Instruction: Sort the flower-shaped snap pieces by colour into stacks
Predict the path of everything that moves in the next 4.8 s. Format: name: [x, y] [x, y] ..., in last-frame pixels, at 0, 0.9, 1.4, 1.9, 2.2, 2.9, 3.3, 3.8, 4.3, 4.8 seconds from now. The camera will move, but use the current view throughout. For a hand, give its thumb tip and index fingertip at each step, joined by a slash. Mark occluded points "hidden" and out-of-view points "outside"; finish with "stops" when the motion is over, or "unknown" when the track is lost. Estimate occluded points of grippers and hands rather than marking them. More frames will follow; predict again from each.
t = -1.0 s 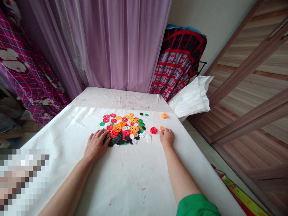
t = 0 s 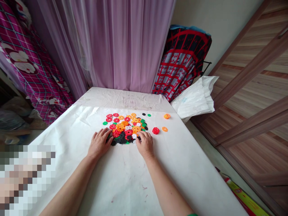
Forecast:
orange flower snap piece: hidden hidden [138, 135] [145, 140] [147, 144] [147, 141] [166, 132] [167, 128] [165, 129] [163, 130]
right hand: [138, 137]/[136, 134] [138, 136]/[134, 130] [136, 135]/[136, 131] [146, 138]/[144, 135] [145, 144]/[146, 140] [146, 143]/[146, 138] [164, 133]/[167, 130] [165, 128]/[169, 126] [163, 130]/[167, 125] [162, 131]/[163, 126]

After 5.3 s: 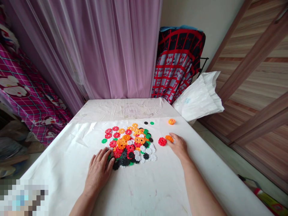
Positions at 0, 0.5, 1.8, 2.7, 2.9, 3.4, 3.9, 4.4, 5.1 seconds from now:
orange flower snap piece: hidden [142, 141] [142, 141] [171, 139] stops
right hand: [168, 140]/[168, 135] [169, 141]/[169, 135] [140, 144]/[140, 138] [170, 140]/[173, 134] [169, 140]/[173, 134] [169, 141]/[172, 134] [171, 140]/[172, 134] [173, 136]/[174, 131] [144, 146]/[140, 144]

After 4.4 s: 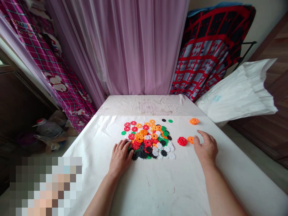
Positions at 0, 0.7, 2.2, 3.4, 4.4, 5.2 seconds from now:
white flower snap piece: hidden hidden hidden [167, 149] [183, 147] [181, 150]
right hand: [197, 136]/[197, 131] [162, 141]/[157, 139] [173, 133]/[173, 131] [170, 152]/[164, 148] [181, 148]/[183, 137] [181, 152]/[179, 141]

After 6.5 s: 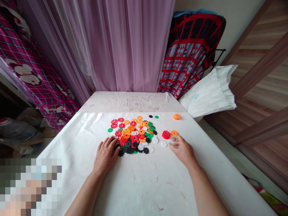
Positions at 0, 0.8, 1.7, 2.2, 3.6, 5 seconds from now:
white flower snap piece: [173, 142] [164, 143] hidden hidden hidden hidden
white flower snap piece: [155, 140] [155, 140] [155, 141] [167, 143] hidden hidden
white flower snap piece: hidden hidden hidden [157, 140] [158, 141] [167, 142]
right hand: [170, 144]/[172, 140] [164, 145]/[163, 139] [155, 142]/[155, 140] [165, 140]/[164, 138] [157, 142]/[157, 141] [168, 145]/[166, 139]

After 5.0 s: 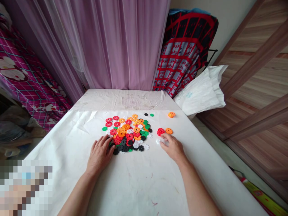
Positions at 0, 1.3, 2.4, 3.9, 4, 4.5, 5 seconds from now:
white flower snap piece: [146, 146] [147, 146] [159, 141] stops
right hand: [162, 142]/[161, 137] [148, 148]/[146, 143] [160, 143]/[158, 137] [146, 144]/[144, 146] stops

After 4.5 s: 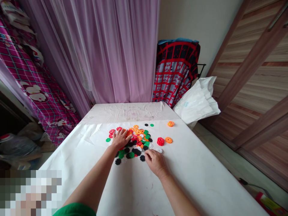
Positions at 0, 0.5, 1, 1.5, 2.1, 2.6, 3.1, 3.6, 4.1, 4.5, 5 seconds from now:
orange flower snap piece: hidden hidden hidden [130, 159] [130, 159] [131, 158] [135, 156] [171, 139] [170, 140] stops
left hand: [132, 135]/[130, 130] [128, 167]/[130, 153] [133, 165]/[129, 148] [126, 167]/[119, 153] [127, 162]/[122, 151] [125, 161]/[123, 151] [125, 163]/[122, 152] [122, 163]/[121, 153] stops
right hand: [148, 153]/[145, 156] [148, 155]/[146, 156] [147, 158]/[143, 157] [143, 160]/[140, 161] [132, 161]/[131, 156] [130, 162]/[131, 159] [135, 161]/[134, 153] [169, 140]/[174, 135] [167, 141]/[171, 136] [167, 141]/[170, 136] [145, 149]/[144, 143]

